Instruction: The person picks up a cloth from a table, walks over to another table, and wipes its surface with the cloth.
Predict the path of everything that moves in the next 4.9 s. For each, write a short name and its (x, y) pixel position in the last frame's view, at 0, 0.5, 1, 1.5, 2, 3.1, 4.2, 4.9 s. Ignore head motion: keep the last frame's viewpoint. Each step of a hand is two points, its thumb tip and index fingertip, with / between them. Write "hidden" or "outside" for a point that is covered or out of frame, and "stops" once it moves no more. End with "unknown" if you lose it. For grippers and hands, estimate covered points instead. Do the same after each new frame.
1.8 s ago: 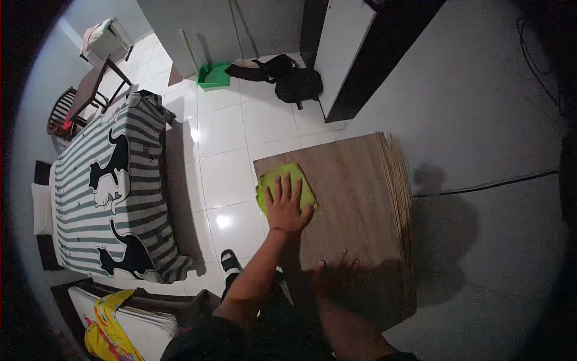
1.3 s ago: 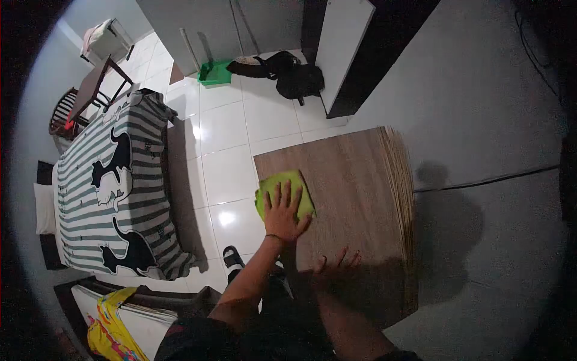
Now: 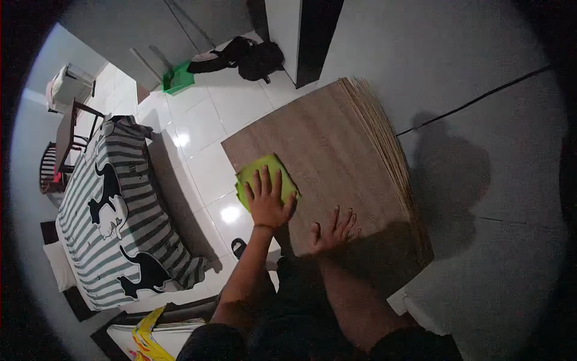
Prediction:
lime green cloth: (267, 181) (275, 196) (293, 196) (281, 164) (265, 163) (264, 189) (291, 190) (291, 195)
left hand: (295, 194)/(278, 170) (301, 216)/(293, 187) (318, 215)/(311, 187) (309, 178)/(295, 151) (294, 171)/(275, 149) (292, 204)/(279, 177) (318, 208)/(308, 179) (319, 211)/(309, 183)

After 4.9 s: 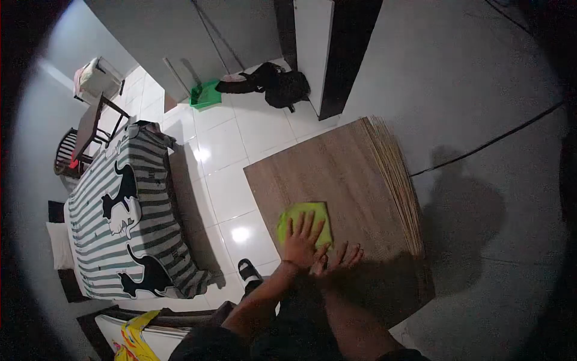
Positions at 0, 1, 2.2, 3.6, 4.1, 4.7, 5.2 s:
lime green cloth: (304, 227) (292, 193) (289, 207) (289, 201) (299, 227) (315, 223) (312, 198)
left hand: (328, 244)/(322, 217) (317, 201)/(300, 180) (316, 220)/(301, 195) (314, 210)/(299, 187) (324, 244)/(318, 219) (337, 241)/(333, 214) (337, 212)/(328, 186)

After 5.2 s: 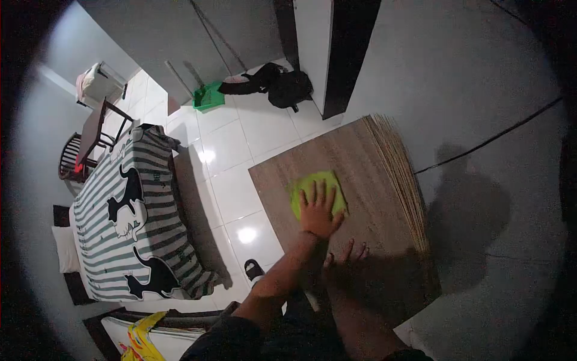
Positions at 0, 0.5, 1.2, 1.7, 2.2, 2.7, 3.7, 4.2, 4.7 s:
lime green cloth: (317, 197) (292, 190) (296, 194) (290, 211) (314, 224) (317, 193) (297, 222) (322, 218) (302, 184)
left hand: (342, 211)/(333, 185) (320, 196)/(301, 176) (323, 203)/(308, 179) (315, 223)/(303, 199) (337, 242)/(332, 216) (338, 205)/(325, 181) (323, 238)/(312, 213) (344, 235)/(339, 209) (325, 192)/(309, 170)

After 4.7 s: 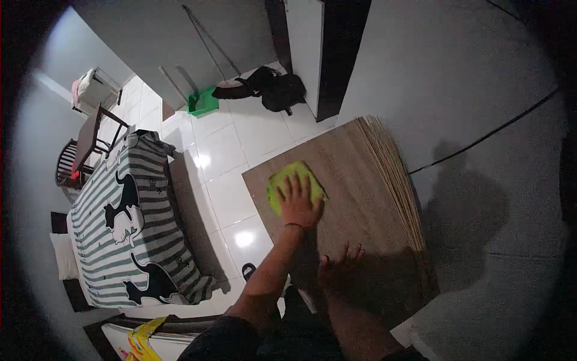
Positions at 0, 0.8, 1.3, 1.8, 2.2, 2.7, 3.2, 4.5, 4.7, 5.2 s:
lime green cloth: (295, 188) (308, 197) (282, 198) (297, 220) (319, 204) (285, 195) (292, 221) (308, 226) (282, 213) (304, 231)
left hand: (318, 195)/(302, 174) (330, 208)/(317, 185) (308, 204)/(291, 183) (320, 235)/(310, 211) (342, 222)/(334, 196) (310, 201)/(294, 180) (317, 237)/(305, 212) (330, 243)/(322, 217) (309, 224)/(295, 201) (327, 248)/(319, 222)

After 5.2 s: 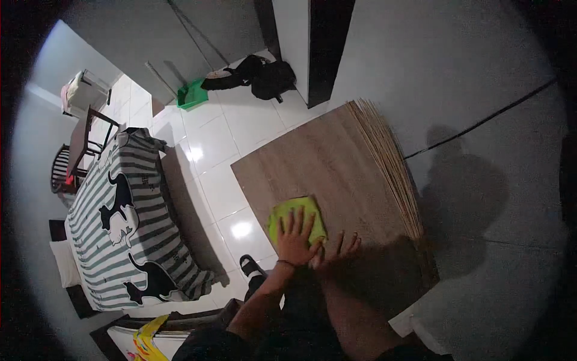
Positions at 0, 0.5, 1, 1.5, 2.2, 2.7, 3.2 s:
lime green cloth: (297, 222) (303, 185) (274, 187) (285, 225) (297, 235) (292, 261) (283, 217)
left hand: (322, 238)/(312, 212) (329, 199)/(317, 174) (300, 194)/(282, 173) (310, 240)/(301, 214) (320, 248)/(314, 225) (316, 276)/(310, 252) (309, 233)/(299, 206)
right hand: (322, 247)/(343, 233) (322, 246)/(344, 232) (320, 246)/(344, 231) (319, 248)/(342, 232) (321, 252)/(345, 237) (384, 266)/(392, 255) (417, 262)/(430, 254)

